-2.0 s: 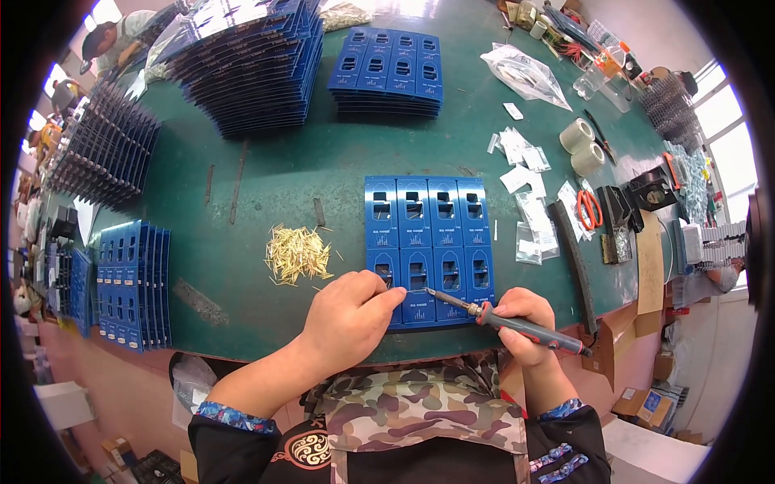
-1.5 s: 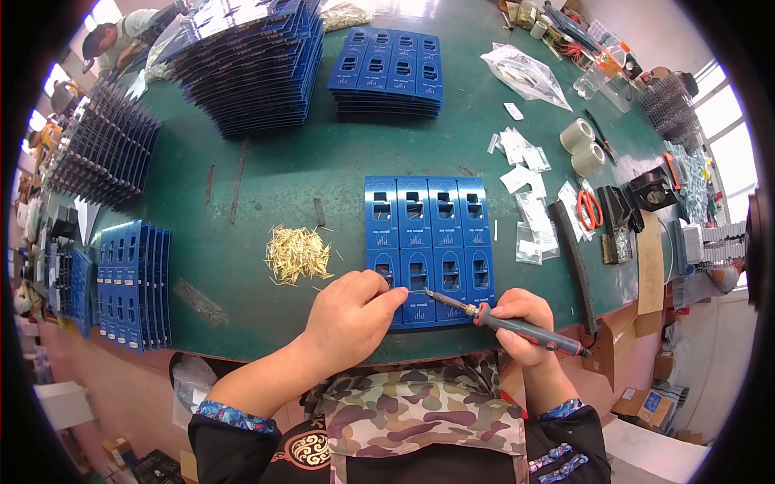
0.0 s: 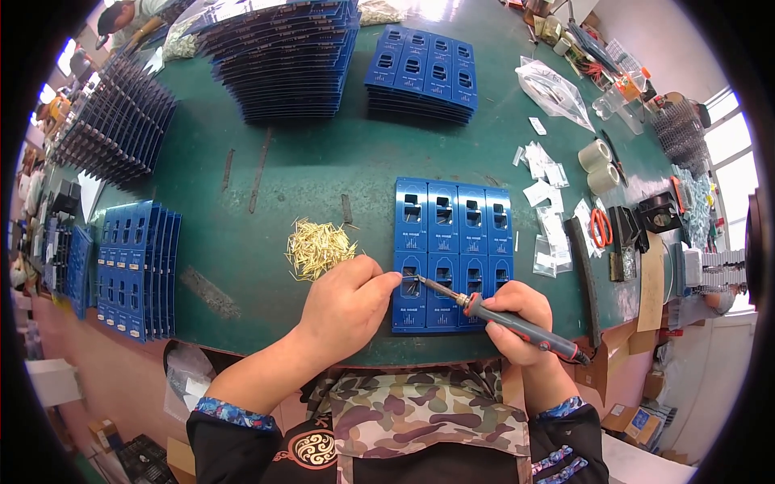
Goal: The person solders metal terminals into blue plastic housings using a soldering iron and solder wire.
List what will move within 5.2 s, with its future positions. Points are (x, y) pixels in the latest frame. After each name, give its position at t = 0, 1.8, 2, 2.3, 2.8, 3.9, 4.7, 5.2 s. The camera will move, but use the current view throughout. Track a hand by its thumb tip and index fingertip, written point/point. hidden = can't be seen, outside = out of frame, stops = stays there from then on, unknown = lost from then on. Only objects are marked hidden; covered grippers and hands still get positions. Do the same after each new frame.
grey and red soldering iron: hidden (503, 317) (497, 317) (495, 318) (501, 325) (500, 329) (507, 314) (534, 300)
thin solder wire: (404, 277) hidden (404, 279) (406, 280) (408, 291) (410, 293) (437, 323) (499, 309)

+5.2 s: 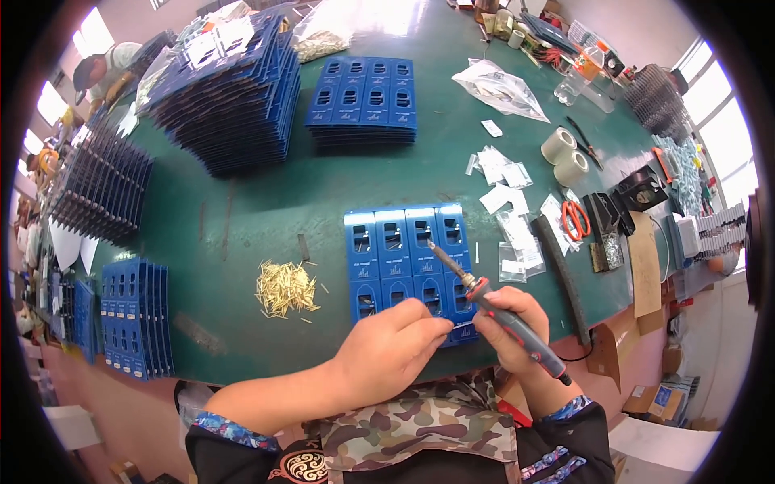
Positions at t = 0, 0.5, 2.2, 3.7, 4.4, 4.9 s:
grey and red soldering iron: (498, 311) (534, 283) (528, 288) (528, 273) stops
thin solder wire: (457, 325) (440, 243) hidden (442, 233) stops
left hand: (437, 339)/(442, 326) (427, 254)/(432, 245) unknown
right hand: (477, 322)/(488, 296) (524, 289)/(525, 273) (516, 296)/(517, 278) (517, 281)/(515, 263) stops

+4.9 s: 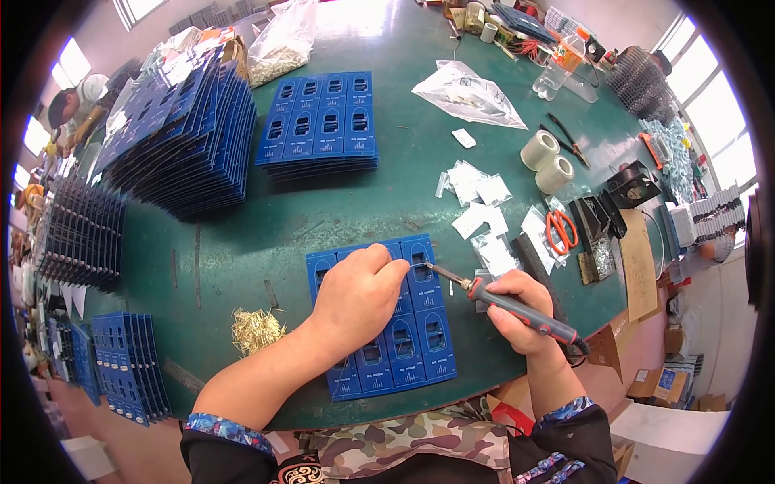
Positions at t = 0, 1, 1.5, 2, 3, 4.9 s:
grey and red soldering iron: (506, 302) (494, 302) (480, 300) (480, 300) (492, 295) (477, 305)
thin solder wire: (413, 265) (381, 268) (384, 267) (387, 266) (379, 293) hidden
left hand: (396, 278)/(401, 268) (366, 280)/(370, 271) unknown
right hand: (489, 312)/(492, 291) (479, 314)/(480, 291) (465, 311)/(464, 290) (465, 312)/(465, 290) (467, 306)/(469, 275) (463, 315)/(460, 295)

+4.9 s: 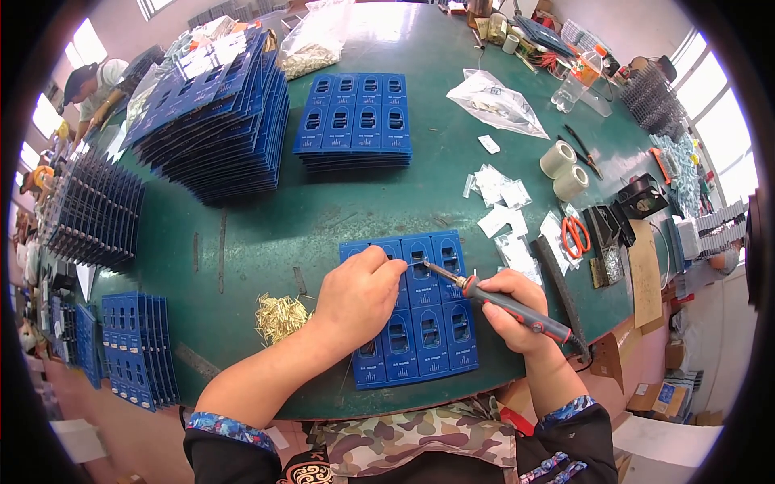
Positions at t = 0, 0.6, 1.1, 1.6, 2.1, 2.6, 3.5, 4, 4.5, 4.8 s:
grey and red soldering iron: (500, 299) (508, 307) (506, 307) (505, 311) (515, 303) (477, 313) (479, 298) (480, 300) (482, 300) (476, 304)
thin solder wire: hidden (417, 276) (417, 276) (417, 278) (423, 297) (418, 318) (382, 265) stops
right hand: (486, 308)/(485, 289) (496, 316)/(496, 297) (494, 318)/(495, 298) (494, 322)/(493, 302) (501, 319)/(504, 293) (453, 325)/(455, 295) (460, 306)/(460, 285) stops

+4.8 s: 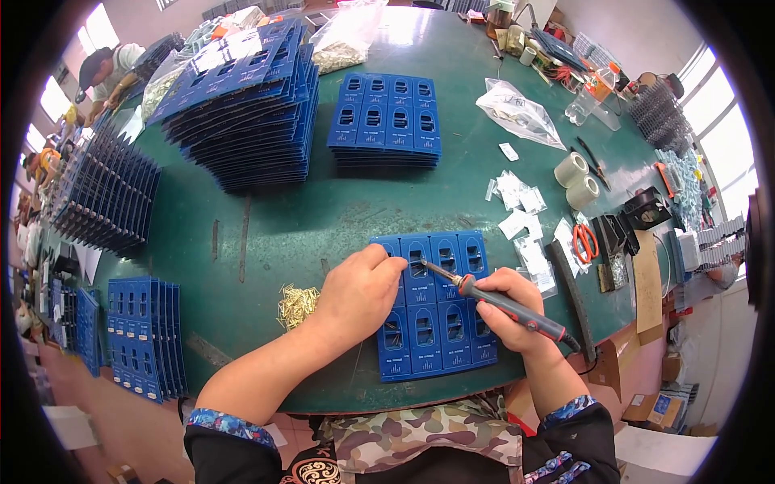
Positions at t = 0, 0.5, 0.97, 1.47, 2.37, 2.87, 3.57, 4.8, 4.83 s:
grey and red soldering iron: (498, 300) (504, 298) (500, 311) (504, 308) (510, 303) (477, 316) (476, 293) stops
thin solder wire: (409, 263) (411, 263) (416, 274) (417, 275) (414, 281) (432, 325) (381, 262) hidden hidden
left hand: (395, 275)/(401, 266) (396, 276)/(401, 267) (400, 287)/(406, 276) (401, 286)/(405, 276) (400, 295)/(404, 284) (413, 334)/(417, 320) (367, 275)/(371, 265) unknown

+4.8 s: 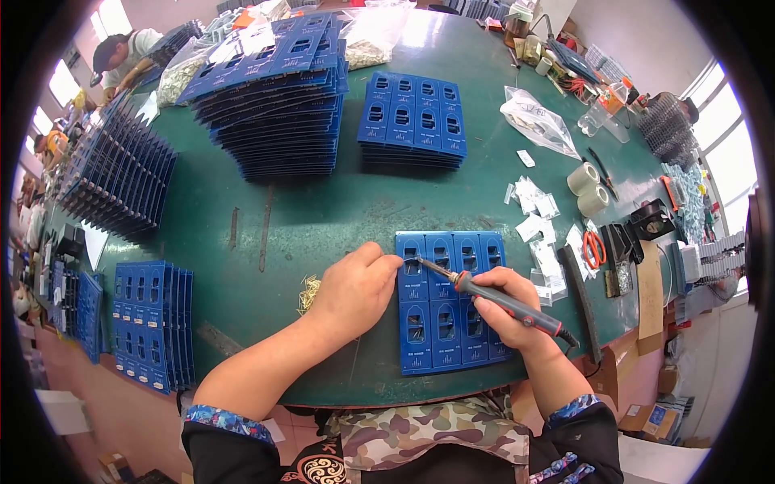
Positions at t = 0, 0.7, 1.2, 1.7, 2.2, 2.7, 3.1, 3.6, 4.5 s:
grey and red soldering iron: (494, 294) (492, 296) (499, 298) (490, 297) (500, 304) (497, 305) (496, 306) (512, 300) (498, 312)
right hand: (477, 303)/(477, 283) (475, 304)/(475, 284) (482, 308)/(483, 286) (475, 306)/(473, 285) (486, 312)/(484, 292) (482, 316)/(480, 296) (482, 318)/(480, 297) (500, 308)/(498, 288) (486, 311)/(474, 297)

